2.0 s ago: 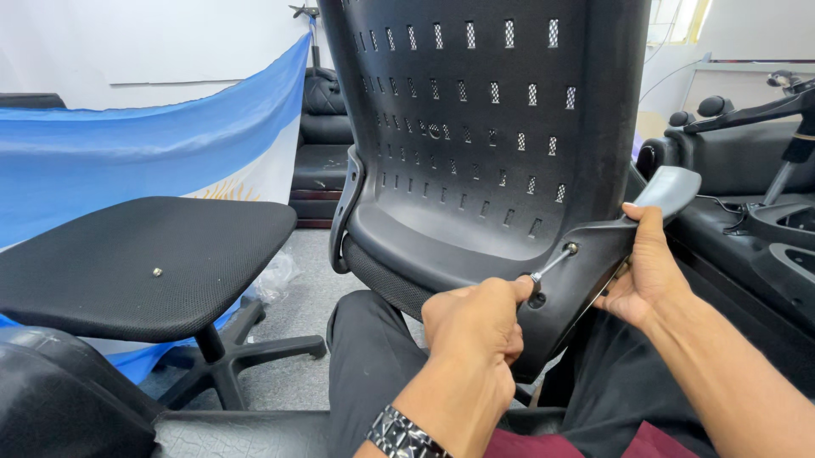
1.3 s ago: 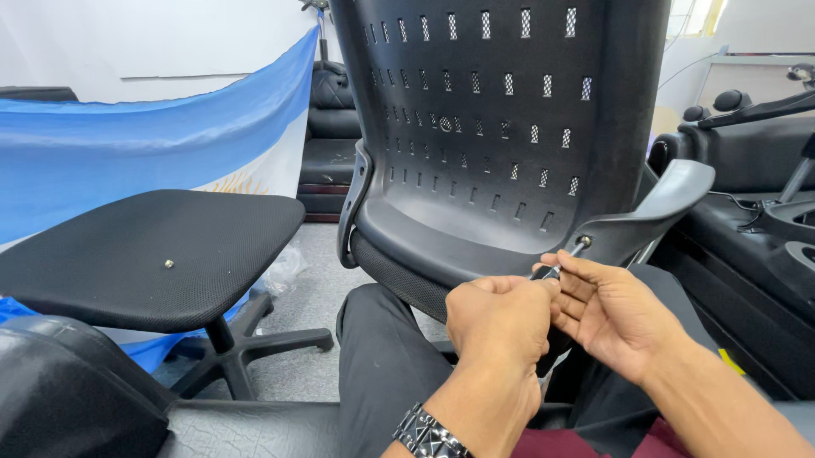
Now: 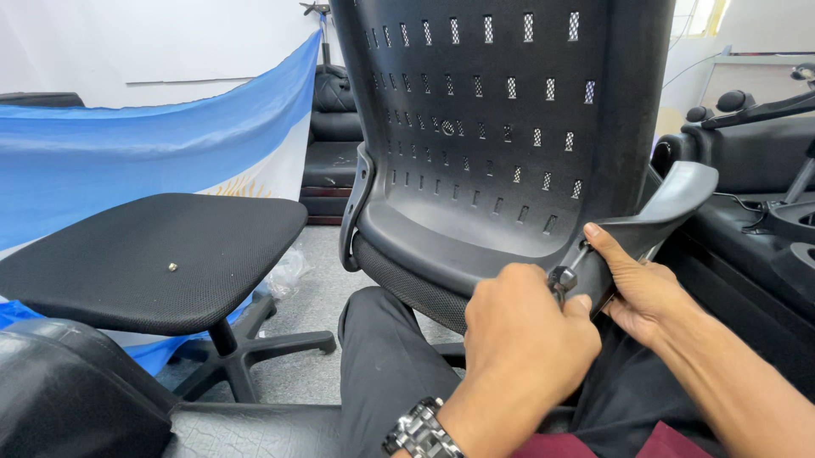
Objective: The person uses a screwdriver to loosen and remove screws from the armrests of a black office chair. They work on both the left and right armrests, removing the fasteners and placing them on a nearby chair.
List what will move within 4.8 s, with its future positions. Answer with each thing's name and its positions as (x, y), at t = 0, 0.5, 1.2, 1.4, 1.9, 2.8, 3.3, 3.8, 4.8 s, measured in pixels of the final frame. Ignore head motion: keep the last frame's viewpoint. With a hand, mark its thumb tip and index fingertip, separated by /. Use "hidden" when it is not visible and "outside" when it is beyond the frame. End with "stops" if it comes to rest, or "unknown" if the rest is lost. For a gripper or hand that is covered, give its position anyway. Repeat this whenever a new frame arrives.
left hand: (577, 304)/(552, 314) (559, 285)/(546, 314) (572, 351)/(558, 310) (560, 293)/(550, 303) (568, 291)/(522, 282) (564, 282)/(550, 273) (567, 288)/(553, 291) (566, 284)/(547, 292) (555, 297)/(519, 275)
right hand: (591, 231)/(585, 243) (582, 233)/(579, 241) (582, 232)/(579, 238) (582, 235)/(580, 243) (583, 237)/(579, 239) (597, 235)/(587, 238) (590, 242)/(585, 241) (588, 258)/(595, 244) (565, 253)/(580, 235)

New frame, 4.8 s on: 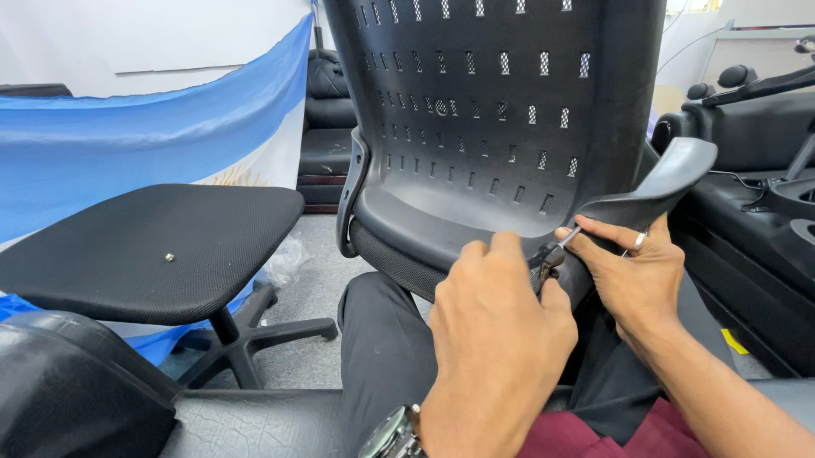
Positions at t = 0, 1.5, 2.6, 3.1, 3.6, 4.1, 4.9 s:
black-handled screwdriver: (549, 256) (548, 265) (549, 277) (546, 275) (544, 268) stops
left hand: (551, 277)/(515, 257) (555, 287)/(534, 308) (550, 302)/(531, 288) (555, 293)/(540, 308) (565, 287)/(538, 292) (542, 286)/(532, 281) (538, 285)/(530, 299)
right hand: (563, 234)/(578, 216) (579, 216)/(579, 226) (577, 216)/(577, 227) (577, 218)/(578, 230) (572, 220)/(575, 230) stops

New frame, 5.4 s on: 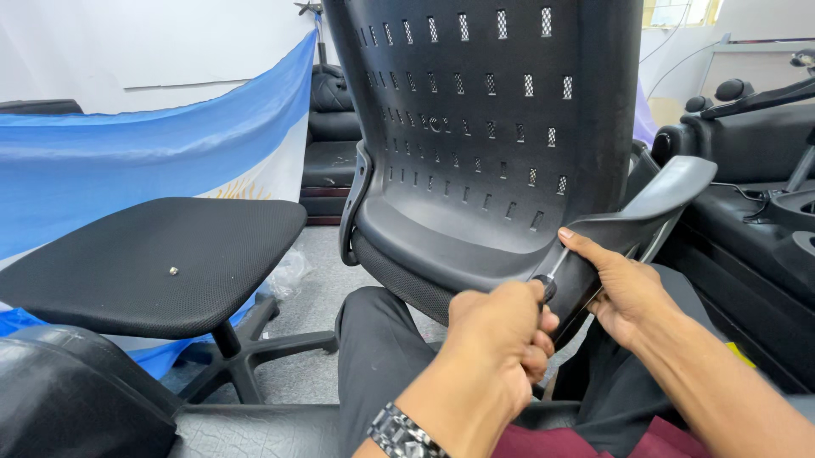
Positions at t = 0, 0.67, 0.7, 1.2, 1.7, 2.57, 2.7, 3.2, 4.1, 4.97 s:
left hand: (537, 284)/(546, 317) (543, 304)/(519, 320) (544, 301)/(515, 311) (548, 303)/(545, 314) (556, 308)/(542, 320) (551, 300)/(560, 327) (544, 286)/(554, 302) (547, 311)/(538, 338) (555, 300)/(543, 309) (531, 300)/(535, 315)

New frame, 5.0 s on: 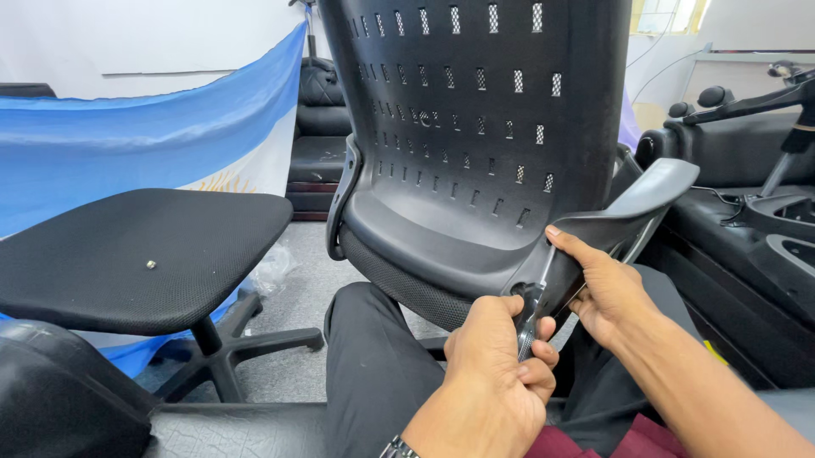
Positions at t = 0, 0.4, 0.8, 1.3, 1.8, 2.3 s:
black-handled screwdriver: (534, 299) (528, 290) (528, 288) (520, 276) (523, 268) (515, 278)
left hand: (519, 298)/(523, 313) (531, 308)/(528, 331) (528, 280)/(535, 301) (519, 285)/(504, 289) (517, 279)/(511, 277) (519, 294)/(511, 295)
right hand: (556, 234)/(559, 245) (574, 238)/(563, 241) (578, 239)/(563, 242) (577, 241)/(564, 244) stops

